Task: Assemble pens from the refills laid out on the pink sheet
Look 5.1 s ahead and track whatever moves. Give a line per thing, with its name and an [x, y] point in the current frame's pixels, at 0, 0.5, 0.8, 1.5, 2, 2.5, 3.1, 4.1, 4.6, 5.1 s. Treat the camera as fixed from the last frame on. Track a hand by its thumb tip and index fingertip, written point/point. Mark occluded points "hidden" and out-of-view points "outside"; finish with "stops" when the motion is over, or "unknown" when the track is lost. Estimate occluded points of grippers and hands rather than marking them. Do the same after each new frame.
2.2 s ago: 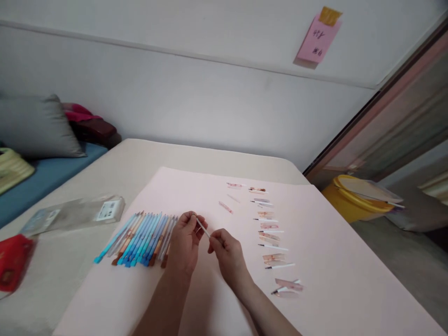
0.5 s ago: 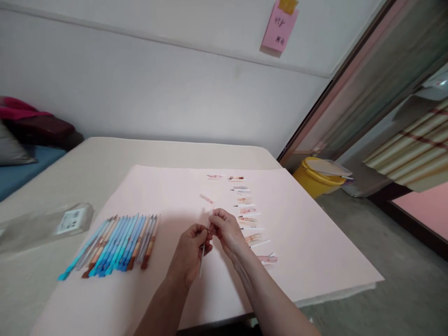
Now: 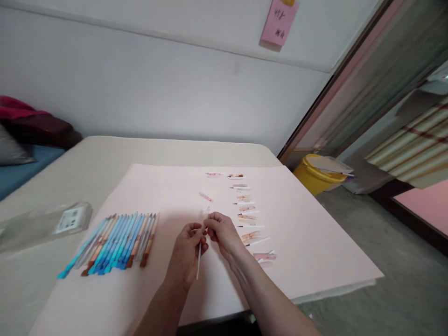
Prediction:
white pen refill: [199, 256] [190, 248] [176, 237] [184, 227] [185, 227] [172, 225] [174, 226] [170, 227] [178, 226] [179, 225]
clear pen tip section: [206, 216] [188, 213] [169, 212] [175, 214] [172, 218] [156, 222] [157, 225] [152, 225] [162, 221] [164, 221]
pink patterned pen barrel: [206, 197] [206, 197] [206, 197] [206, 197] [206, 197] [206, 198] [210, 210] [202, 231] [200, 234] [198, 231]
left hand: [205, 227]/[202, 226] [192, 220]/[193, 220] [176, 216]/[175, 217] [183, 221]/[185, 223] [185, 224]/[183, 225] [173, 224]/[170, 224] [174, 226]/[170, 227] [171, 224]/[168, 226] [178, 223]/[178, 225] [182, 222]/[182, 225]
right hand: [205, 223]/[207, 223] [202, 222]/[202, 228] [180, 254]/[184, 266] [191, 239]/[194, 251] [197, 238]/[202, 236] [209, 205]/[209, 207] [202, 216]/[205, 210] [190, 232]/[189, 236] [190, 233]/[189, 239] [194, 234]/[192, 233]

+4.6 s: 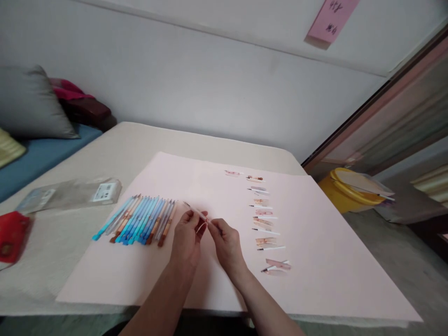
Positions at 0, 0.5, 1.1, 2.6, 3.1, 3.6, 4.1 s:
right hand: [210, 223]/[208, 229] [214, 225]/[211, 225] [215, 224]/[211, 225] stops

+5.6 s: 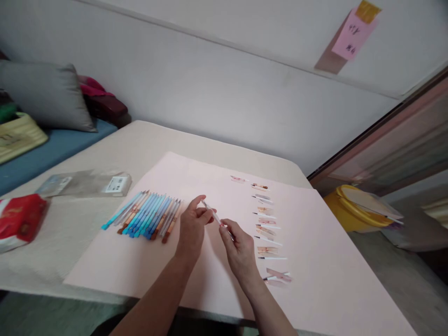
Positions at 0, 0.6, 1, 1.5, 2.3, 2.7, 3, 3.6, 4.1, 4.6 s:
clear pen tip section: [206, 205] [209, 205] [210, 206] stops
pink patterned pen barrel: [223, 226] [225, 225] [227, 227] [228, 228] [227, 230] [230, 235] [229, 235] [231, 235] [231, 235] [225, 226]
left hand: [213, 209]/[207, 196] [215, 212]/[209, 195] [215, 211]/[210, 196] [216, 210]/[210, 197] [216, 211]/[210, 199] [217, 210]/[211, 200] [218, 211]/[212, 200] [220, 213]/[216, 199] stops
right hand: [223, 229]/[219, 222] [226, 228]/[222, 220] [226, 228]/[221, 221] [226, 229]/[222, 224] [233, 221]/[223, 230] [231, 220]/[222, 230] [228, 222]/[222, 228] [229, 223]/[225, 228] [229, 222]/[227, 227] [228, 226]/[223, 220]

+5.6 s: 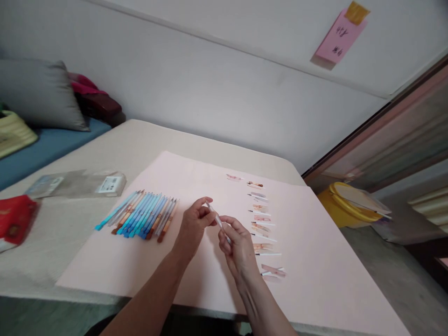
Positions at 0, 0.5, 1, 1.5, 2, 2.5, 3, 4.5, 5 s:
white pen refill: [217, 218] [219, 219] [215, 220] [212, 221] [213, 220] [214, 220] [213, 221] [207, 211] [209, 212]
clear pen tip section: [211, 209] [213, 209] [208, 211] [204, 210] [207, 209] [206, 209] [205, 209] [199, 200] [200, 199]
pink patterned pen barrel: [225, 234] [226, 234] [218, 225] [216, 226] [216, 224] [219, 227] [218, 226] stops
left hand: [216, 213]/[214, 202] [218, 214]/[216, 201] [216, 212]/[210, 207] [212, 211]/[207, 212] [215, 211]/[210, 211] [214, 212]/[208, 213] [211, 210]/[208, 211] [204, 203]/[195, 188] [206, 205]/[196, 189]
right hand: [223, 222]/[220, 219] [225, 222]/[222, 217] [221, 223]/[219, 225] [217, 227]/[217, 233] [219, 224]/[220, 231] [218, 227]/[220, 229] [215, 226]/[219, 230] [222, 228]/[217, 225] [219, 228]/[217, 230]

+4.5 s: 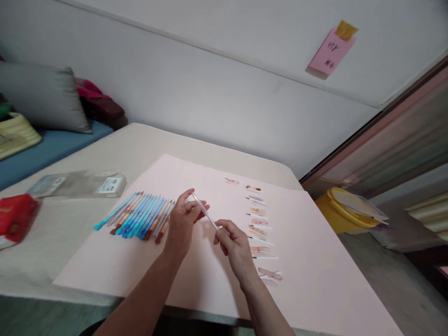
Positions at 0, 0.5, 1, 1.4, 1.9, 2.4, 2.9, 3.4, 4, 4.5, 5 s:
white pen refill: [205, 212] [206, 212] [207, 215] [207, 217] [215, 224] [214, 226] [213, 225] [215, 225] [219, 228] [216, 226] [214, 223]
clear pen tip section: [197, 201] [199, 200] [200, 204] [198, 205] [206, 211] [204, 215] [204, 215] [205, 217] [209, 219] [207, 216] [205, 213]
pink patterned pen barrel: [214, 225] [214, 224] [214, 226] [216, 231] [226, 243] [227, 239] [220, 230] [225, 234] [228, 238] [222, 232] [224, 233]
left hand: [202, 204]/[194, 190] [204, 205]/[195, 191] [203, 204]/[197, 196] [203, 206]/[198, 204] [213, 214]/[210, 213] [212, 216]/[208, 219] [212, 217]/[208, 220] [214, 218]/[210, 221] [216, 221]/[213, 223] [215, 219]/[212, 221] [214, 217]/[205, 206]
right hand: [219, 229]/[214, 225] [216, 229]/[215, 230] [218, 230]/[215, 230] [221, 235]/[214, 228] [222, 228]/[219, 227] [224, 227]/[220, 228] [222, 233]/[217, 229] [223, 232]/[220, 235] [225, 232]/[227, 233] [220, 234]/[224, 231] [222, 235]/[223, 234]

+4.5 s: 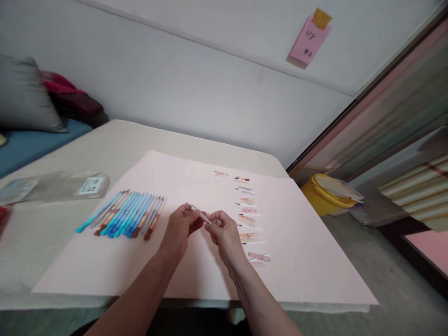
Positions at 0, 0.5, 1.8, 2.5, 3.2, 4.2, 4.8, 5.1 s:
left hand: [201, 210]/[198, 213] [199, 208]/[192, 198] [196, 208]/[193, 195] [201, 209]/[194, 197] [201, 208]/[193, 201] [199, 209]/[190, 202] [199, 210]/[191, 202] [201, 211]/[194, 202]

